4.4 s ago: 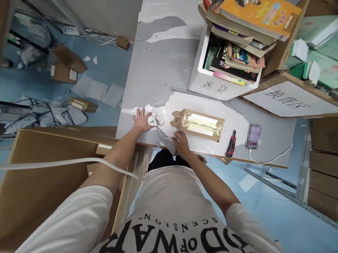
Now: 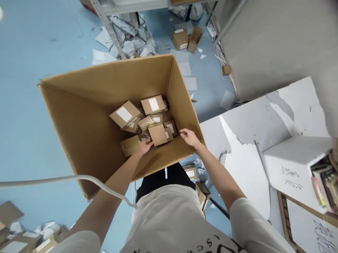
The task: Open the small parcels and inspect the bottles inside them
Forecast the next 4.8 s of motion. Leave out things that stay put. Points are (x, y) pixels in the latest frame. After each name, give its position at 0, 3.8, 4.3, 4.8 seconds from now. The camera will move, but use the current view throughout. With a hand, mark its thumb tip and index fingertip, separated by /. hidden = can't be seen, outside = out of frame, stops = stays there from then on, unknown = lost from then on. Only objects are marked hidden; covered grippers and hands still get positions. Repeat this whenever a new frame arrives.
small cardboard parcel with white labels: (132, 145) (238, 186) (260, 203) (252, 194)
left hand: (155, 142)/(152, 142) (230, 184)/(225, 165) (263, 199)/(253, 183) (250, 186)/(246, 173)

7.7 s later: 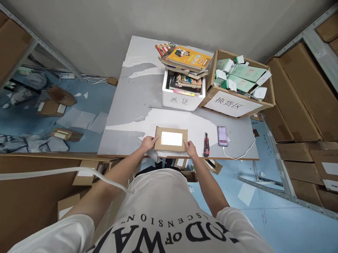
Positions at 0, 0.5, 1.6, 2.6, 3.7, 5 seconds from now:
left hand: (159, 137)/(156, 144) (156, 152)/(155, 144) (158, 135)/(155, 142) (157, 146)/(157, 143) (157, 156)/(158, 149) (157, 148)/(156, 142)
right hand: (185, 141)/(187, 146) (186, 154)/(188, 147) (187, 141)/(188, 143) (185, 149)/(187, 147) (183, 156)/(185, 148) (187, 150)/(188, 145)

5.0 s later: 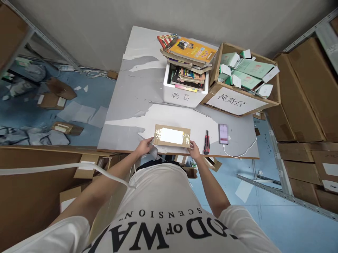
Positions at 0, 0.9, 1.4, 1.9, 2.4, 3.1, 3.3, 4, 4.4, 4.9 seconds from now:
red and black utility knife: (206, 143) (207, 135) (168, 136) (167, 137) (199, 143) (210, 144) (203, 147) (201, 149) (202, 152) (210, 156)
left hand: (157, 145)/(155, 139) (161, 151)/(166, 143) (161, 147)/(169, 143) (162, 147)/(169, 143) (161, 147)/(170, 144) (167, 148)/(172, 144) (173, 149)/(175, 133) (173, 147)/(175, 127) stops
right hand: (187, 147)/(188, 141) (207, 139)/(207, 137) (177, 138)/(165, 134) (176, 139)/(164, 136) (210, 144)/(194, 139) (214, 152)/(211, 142) (203, 152)/(205, 144) (202, 154)/(200, 145) (203, 160)/(201, 150) (209, 160)/(211, 153)

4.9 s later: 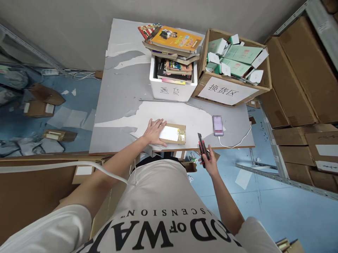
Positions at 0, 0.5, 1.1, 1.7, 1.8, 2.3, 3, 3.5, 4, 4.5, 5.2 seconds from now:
small cardboard parcel with white labels: (168, 134) (166, 132) (162, 125) stops
red and black utility knife: (203, 149) (184, 139) (175, 124) (165, 106) (170, 110) (169, 135) (166, 110) (182, 129) (181, 127) (179, 124) (196, 129)
left hand: (167, 144)/(166, 122) (153, 124)/(153, 123) (153, 139)/(151, 138) (155, 142)/(151, 140) (154, 139)/(147, 134) (157, 110)/(158, 109) (145, 131)/(144, 131) (159, 138)/(157, 114) (160, 137)/(158, 115) (160, 136)/(158, 116) (161, 134)/(158, 116)
right hand: (202, 154)/(205, 146) (188, 138)/(188, 138) unknown

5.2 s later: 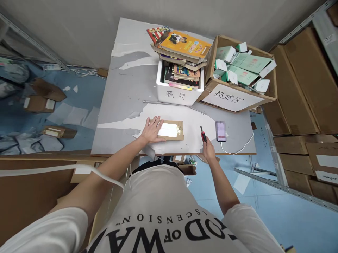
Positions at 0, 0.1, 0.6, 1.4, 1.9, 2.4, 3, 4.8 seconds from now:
red and black utility knife: (203, 137) (200, 138) hidden hidden (193, 150) stops
left hand: (166, 139)/(163, 120) (166, 137)/(164, 122) (160, 140)/(165, 136) (160, 141)/(165, 136) (150, 138)/(152, 119) (152, 134)/(155, 134) (151, 136)/(149, 131) (165, 135)/(162, 127)
right hand: (205, 143)/(207, 136) (201, 143)/(203, 137) (191, 131)/(197, 124) (172, 113)/(176, 110) (171, 136)/(169, 133) (180, 135)/(174, 136) (179, 135)/(181, 130) (170, 132)/(168, 127)

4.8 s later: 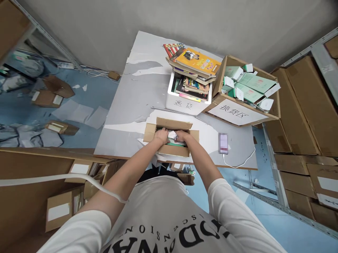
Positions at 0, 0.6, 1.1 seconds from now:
crumpled white packing paper: (172, 135) (177, 128) (146, 133)
left hand: (170, 142)/(167, 134) (177, 138)/(178, 130) (147, 127)/(149, 128)
right hand: (175, 140)/(173, 134) (173, 129)/(173, 127) (150, 151)/(157, 125)

